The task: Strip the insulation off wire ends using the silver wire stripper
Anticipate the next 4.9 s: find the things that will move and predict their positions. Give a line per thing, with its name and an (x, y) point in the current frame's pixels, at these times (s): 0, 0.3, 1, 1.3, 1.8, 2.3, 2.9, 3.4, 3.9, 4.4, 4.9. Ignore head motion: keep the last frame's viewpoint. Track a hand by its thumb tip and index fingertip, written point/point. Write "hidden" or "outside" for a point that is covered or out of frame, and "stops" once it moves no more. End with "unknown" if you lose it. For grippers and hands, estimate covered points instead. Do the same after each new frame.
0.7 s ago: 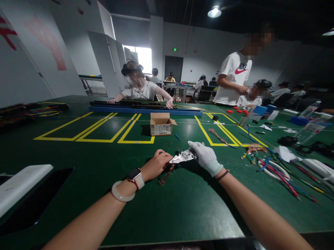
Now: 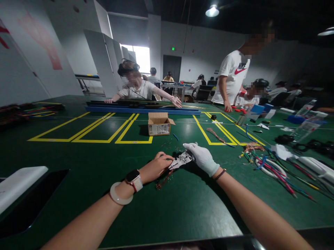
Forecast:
silver wire stripper: (184, 159) (184, 159) (184, 156) (187, 151) stops
blue wire with exposed copper strands: (168, 176) (167, 177) (169, 173) (178, 165) (177, 162) (178, 161) (178, 159) (178, 159) (177, 159) (177, 159) (177, 162)
left hand: (169, 166)/(177, 167) (168, 167)/(176, 164) (169, 164)/(173, 165) (169, 162)/(171, 161) (169, 160)/(169, 159) (170, 160)/(171, 160) (171, 161)/(171, 164) (171, 158)/(171, 162) (171, 159)/(168, 163) (170, 158)/(168, 165) (168, 159)/(169, 162)
right hand: (191, 152)/(184, 146) (189, 154)/(186, 151) (193, 151)/(186, 143) (197, 149)/(190, 137) (199, 148)/(191, 135) (201, 146)/(193, 134) (198, 146)/(192, 138) (196, 149)/(192, 147) (196, 148)/(192, 143) (197, 149)/(190, 140) (198, 148)/(190, 137)

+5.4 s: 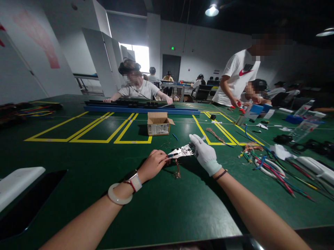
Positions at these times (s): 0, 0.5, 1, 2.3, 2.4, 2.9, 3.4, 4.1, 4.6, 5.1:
blue wire with exposed copper strands: (176, 163) (174, 165) (175, 165) (175, 167) (175, 168) (172, 170) (168, 169) (178, 163) stops
left hand: (167, 159)/(169, 162) (166, 159)/(169, 161) (167, 158)/(169, 160) (166, 161)/(170, 162) (167, 162)/(170, 163) (167, 163)/(170, 164) (165, 162)/(170, 162) (172, 164)/(171, 164) (173, 162)/(175, 166) (174, 165)/(174, 169)
right hand: (198, 148)/(190, 136) (196, 150)/(190, 135) (196, 149)/(190, 136) (191, 150)/(189, 147) (192, 150)/(188, 143) (193, 150)/(187, 142) (191, 151)/(188, 147) (194, 148)/(189, 143) stops

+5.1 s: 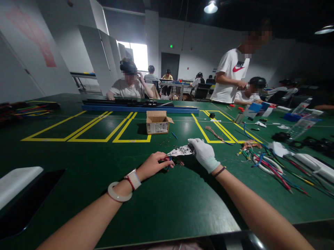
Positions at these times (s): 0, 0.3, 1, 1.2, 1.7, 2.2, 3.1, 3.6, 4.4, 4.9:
right hand: (193, 146)/(189, 141) (191, 148)/(189, 145) (194, 149)/(187, 140) (194, 150)/(187, 139) (193, 149)/(187, 141) (192, 151)/(187, 147) (191, 151)/(187, 148) (192, 152)/(185, 144) stops

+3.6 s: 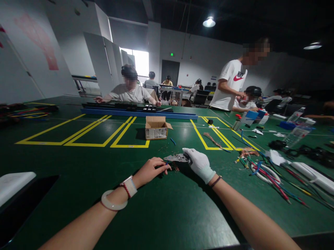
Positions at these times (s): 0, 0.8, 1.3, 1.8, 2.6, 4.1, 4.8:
silver wire stripper: (181, 158) (181, 158) (180, 158) (180, 158) (187, 151) (191, 147) (180, 156)
blue wire with exposed copper strands: (174, 167) (173, 166) (173, 166) (173, 166) (166, 159) (165, 157) (166, 161)
left hand: (170, 167)/(168, 175) (170, 168)/(168, 175) (171, 169)/(170, 175) (171, 169)/(171, 173) (170, 166)/(170, 170) (169, 165)/(169, 168) (170, 167)/(171, 170)
right hand: (191, 159)/(183, 151) (190, 159)/(182, 150) (190, 158)/(182, 149) (191, 159)/(182, 148) (190, 156)/(188, 143) (187, 157)/(180, 148) (192, 157)/(184, 144)

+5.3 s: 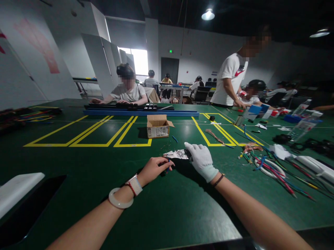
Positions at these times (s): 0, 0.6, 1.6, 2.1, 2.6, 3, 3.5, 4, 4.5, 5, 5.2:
silver wire stripper: (180, 154) (181, 155) (184, 152) (185, 153) (185, 154) (184, 154) (184, 156) (184, 154) (184, 154) (186, 152) (187, 152)
blue wire with exposed copper strands: (169, 160) (170, 161) (169, 158) (172, 157) (175, 162) (176, 163) (176, 165) (176, 163) (174, 164) (177, 162) (177, 160)
left hand: (174, 164)/(174, 169) (174, 163)/(175, 167) (169, 160)/(170, 159) (167, 160)/(170, 158) (167, 160)/(170, 159) (168, 161)/(170, 162) (164, 162)/(169, 161) (168, 162)/(169, 163) (169, 163)/(169, 163) (174, 163)/(177, 166) (174, 162)/(177, 167)
right hand: (192, 153)/(186, 144) (193, 154)/(186, 147) (198, 153)/(189, 143) (198, 153)/(188, 140) (198, 154)/(188, 141) (197, 153)/(187, 142) (195, 156)/(186, 150) (197, 153)/(187, 144) (198, 153)/(188, 144) stops

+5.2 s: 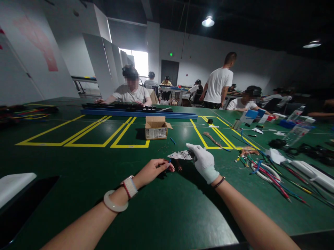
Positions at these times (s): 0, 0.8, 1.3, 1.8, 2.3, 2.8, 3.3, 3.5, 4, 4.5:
silver wire stripper: (184, 155) (182, 155) (182, 156) (182, 143) (166, 134) (167, 135) (178, 141) (185, 140) (192, 143) (191, 150)
blue wire with exposed copper strands: (175, 162) (170, 162) (168, 157) (163, 152) (159, 150) (157, 149) (160, 148) (156, 149) (153, 149) (151, 148)
left hand: (171, 165)/(174, 169) (172, 165)/(173, 168) (169, 165)/(172, 164) (166, 158)/(168, 159) (163, 155)/(164, 155) (161, 153)/(163, 153) (157, 149)/(160, 152) (155, 148)/(158, 150) (153, 149)/(155, 148) (149, 149)/(153, 147)
right hand: (198, 155)/(187, 145) (197, 154)/(187, 144) (191, 158)/(184, 154) (186, 148)/(183, 145) (164, 135)/(165, 138) (167, 134)/(166, 135) (179, 150)/(175, 146) (185, 149)/(181, 142) (189, 151)/(184, 145) (191, 154)/(181, 155)

